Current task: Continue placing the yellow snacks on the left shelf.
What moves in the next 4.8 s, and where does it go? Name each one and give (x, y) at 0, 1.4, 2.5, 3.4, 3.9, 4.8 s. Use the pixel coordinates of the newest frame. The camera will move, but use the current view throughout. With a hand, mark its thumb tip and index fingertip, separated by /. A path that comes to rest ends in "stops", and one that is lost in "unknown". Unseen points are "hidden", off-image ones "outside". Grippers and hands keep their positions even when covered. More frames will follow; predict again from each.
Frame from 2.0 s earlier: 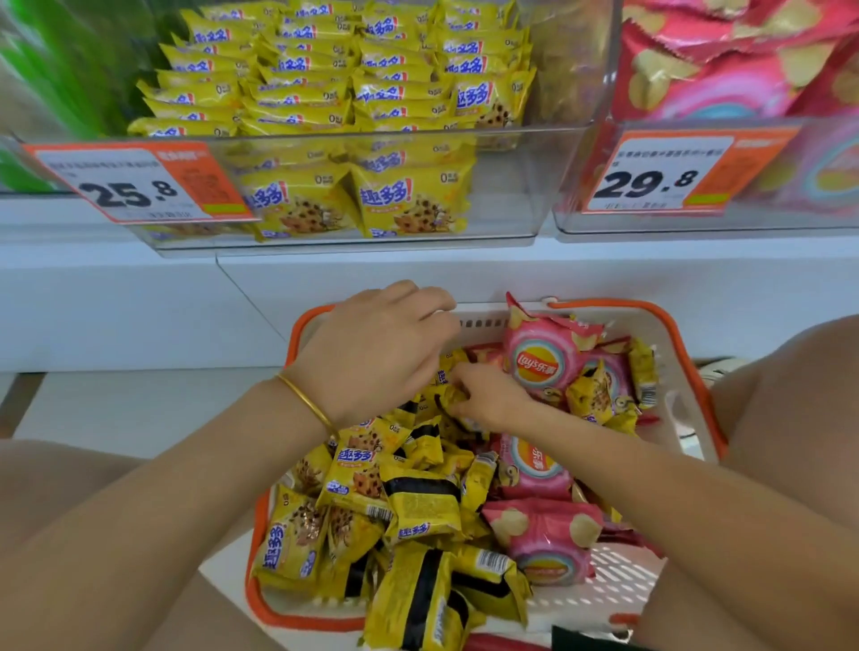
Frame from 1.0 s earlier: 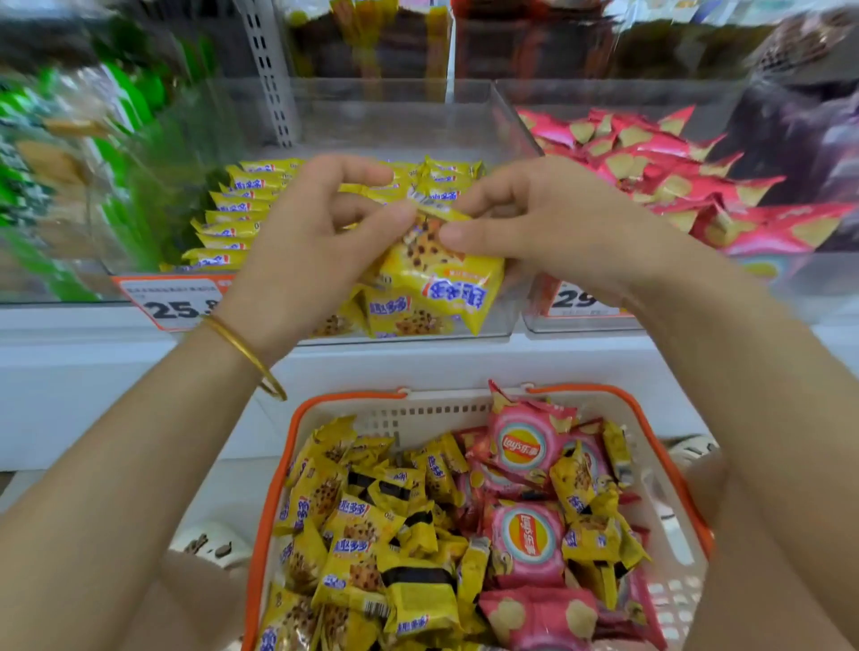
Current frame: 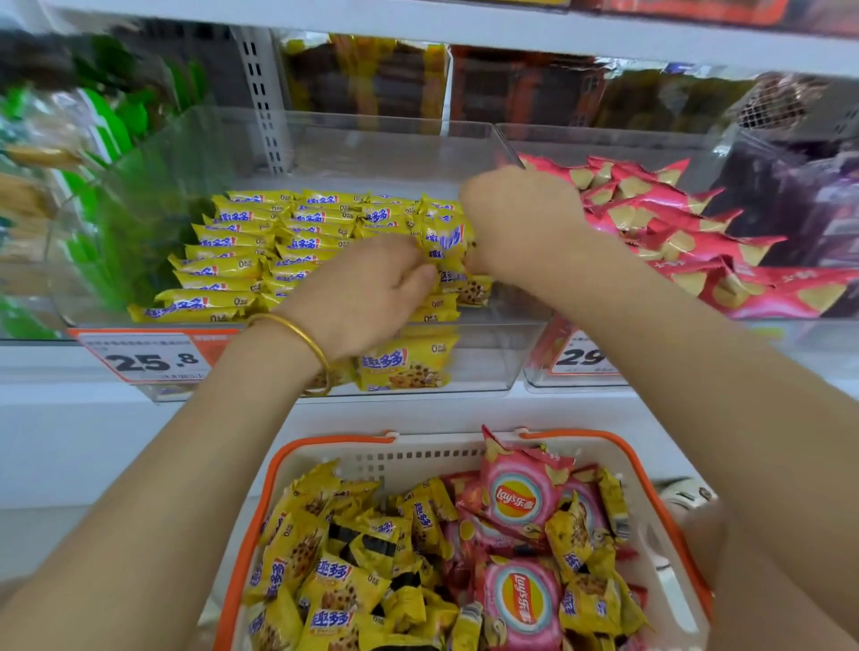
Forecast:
yellow cookie packet: (451, 250) (455, 279) stops
yellow cookie packet: hidden hidden (436, 523) (485, 393) (496, 295) (464, 304)
left hand: (438, 259)/(418, 265) (432, 324)/(438, 304) (441, 586)/(428, 504) (472, 363)/(457, 312) (463, 318)/(429, 333) (450, 341)/(411, 332)
right hand: (479, 233)/(475, 217) (477, 322)/(465, 311) (456, 506)/(453, 492) (474, 405)/(486, 381) (471, 287)/(469, 257) (472, 298)/(478, 291)

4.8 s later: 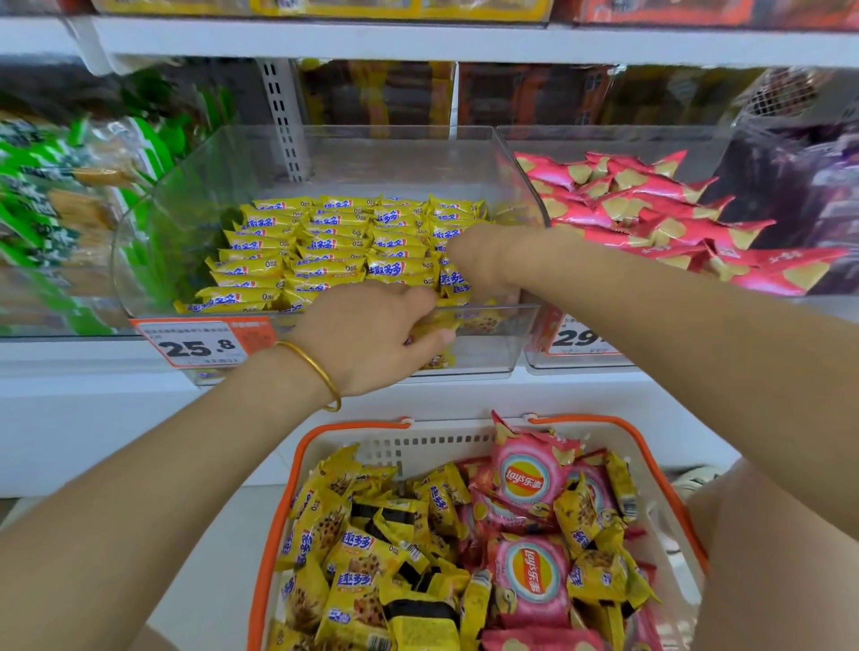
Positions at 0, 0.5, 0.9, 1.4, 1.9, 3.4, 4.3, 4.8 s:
yellow cookie packet: (467, 293) (489, 319) stops
yellow cookie packet: (423, 620) (423, 620) (423, 620) (480, 517) (458, 447) (492, 287) (483, 323) (484, 326)
yellow cookie packet: hidden hidden hidden (424, 569) (424, 569) (424, 569) (424, 569) (413, 555)
left hand: (453, 324)/(418, 319) (419, 492)/(415, 476) (439, 517)/(435, 507) (487, 546)/(479, 447) (464, 446)/(461, 430) (464, 291)/(447, 325) (446, 310)/(434, 300) (429, 479)/(420, 472)
right hand: (475, 287)/(480, 281) (476, 482)/(467, 482) (482, 609)/(453, 575) (472, 497)/(473, 490) (486, 418)/(473, 459) (473, 281)/(491, 259) (484, 268)/(487, 273) (422, 571)/(417, 523)

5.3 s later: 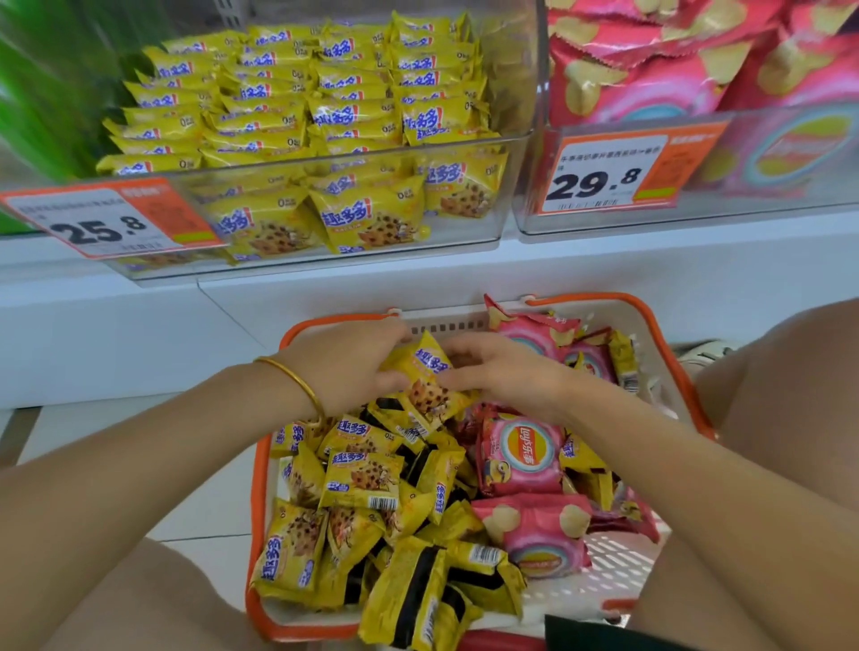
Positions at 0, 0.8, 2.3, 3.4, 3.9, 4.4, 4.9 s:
yellow cookie packet: (427, 380) outside (452, 169) (453, 179) stops
left hand: (415, 375)/(417, 334) (375, 75)/outside (403, 97)/(386, 180) (441, 97)/(444, 154) (435, 122)/(469, 128) (447, 115)/(459, 146) (416, 122)/(428, 138)
right hand: (433, 380)/(414, 364) outside (429, 137)/(419, 120) (452, 94)/(462, 115) (441, 98)/(455, 120) (447, 98)/(442, 116) (453, 123)/(470, 140)

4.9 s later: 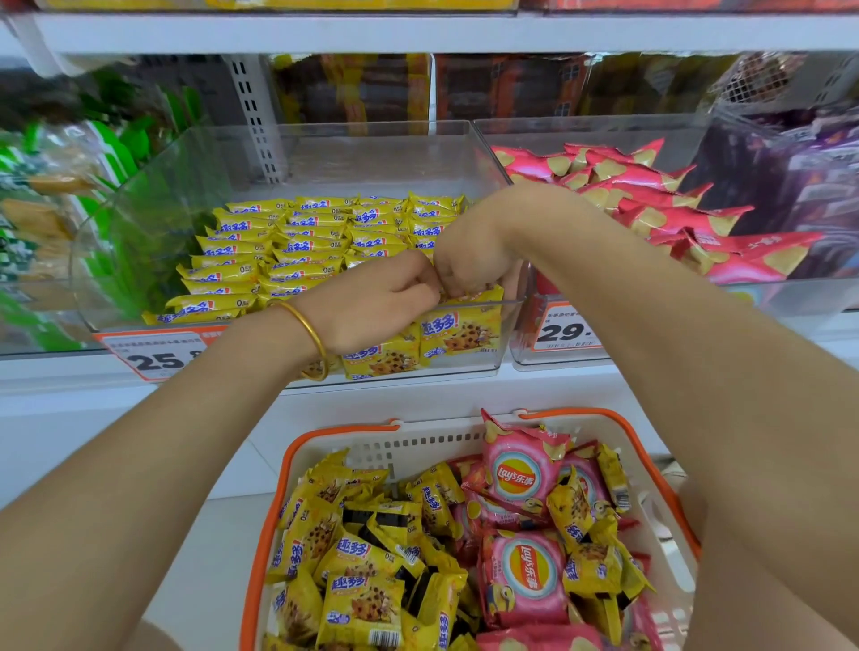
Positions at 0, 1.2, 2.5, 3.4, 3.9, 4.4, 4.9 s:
yellow cookie packet: (460, 326) (459, 344) stops
yellow cookie packet: (439, 607) (439, 607) (461, 570) (313, 232) (236, 180) (240, 182) (229, 188)
left hand: (440, 291)/(444, 294) (414, 460)/(411, 459) (450, 519)/(437, 510) (267, 220)/(243, 196) (244, 257)/(260, 278) (237, 257)/(263, 277) (234, 243)/(246, 257)
right hand: (462, 283)/(475, 295) (463, 429)/(435, 432) (460, 564)/(451, 541) (320, 220)/(343, 214) (249, 163)/(251, 145) (261, 178)/(259, 144) (268, 174)/(266, 132)

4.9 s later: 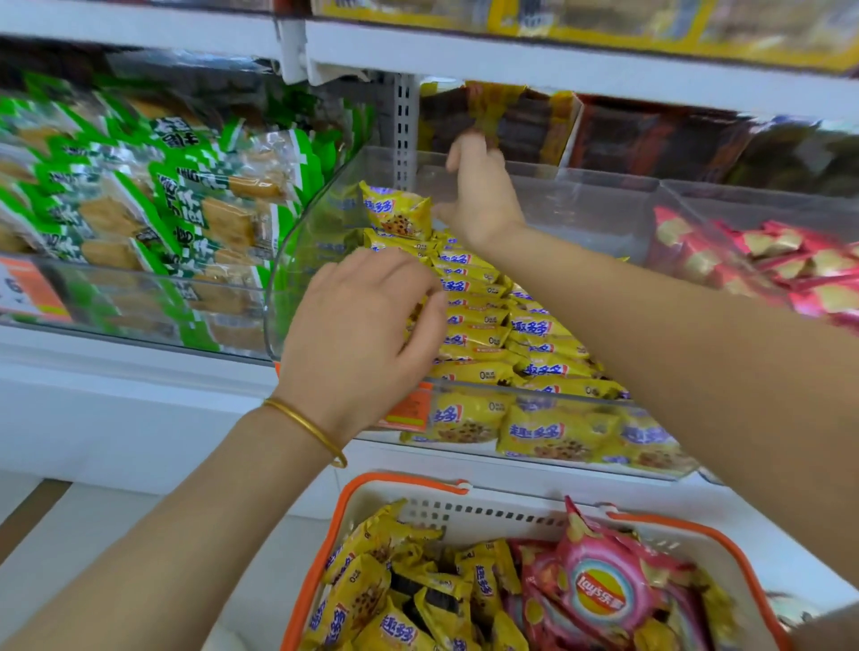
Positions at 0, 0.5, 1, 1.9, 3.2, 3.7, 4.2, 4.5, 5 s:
yellow cookie packet: hidden hidden hidden hidden outside (644, 456) (396, 210) (388, 205) (391, 216)
left hand: (442, 288)/(431, 298) (439, 325)/(419, 335) (424, 312)/(400, 333) (412, 340)/(409, 322) (544, 626)/(536, 552) (503, 346)/(479, 321) (437, 321)/(415, 332) (435, 321)/(420, 334) (440, 308)/(429, 321)
right hand: (439, 204)/(449, 161) (443, 237)/(418, 216) (427, 202)/(419, 178) (473, 204)/(430, 164) (562, 630)/(570, 604) (556, 413)/(561, 378) (409, 209)/(405, 177) (411, 205)/(416, 180) (425, 217)/(417, 183)

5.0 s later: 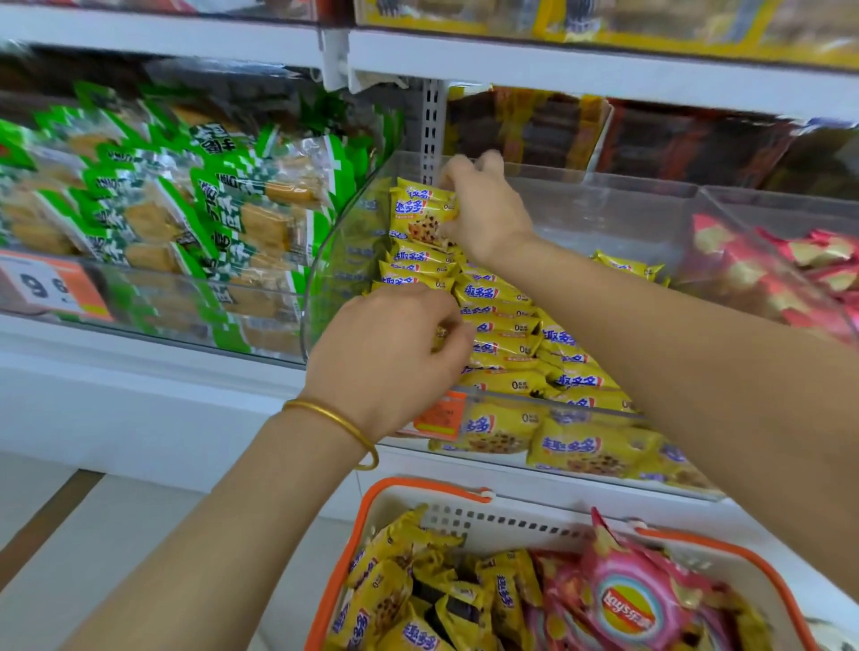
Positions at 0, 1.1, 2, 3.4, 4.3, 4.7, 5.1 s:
yellow cookie packet: (424, 221) hidden (478, 266) hidden hidden hidden hidden
yellow cookie packet: hidden (482, 582) (570, 519) (424, 227) (445, 256) stops
yellow cookie packet: hidden hidden hidden hidden hidden (462, 614) (520, 619)
left hand: (475, 316)/(461, 328) (494, 551)/(485, 529) (573, 513)/(555, 459) (447, 308)/(443, 314) (491, 517)/(505, 480) (519, 564)/(507, 548) (527, 627)/(518, 563)
right hand: (455, 222)/(448, 188) (500, 586)/(513, 587) (613, 574)/(568, 515) (429, 224)/(465, 203) (538, 585)/(540, 596) (464, 630)/(462, 618) (520, 585)/(520, 579)

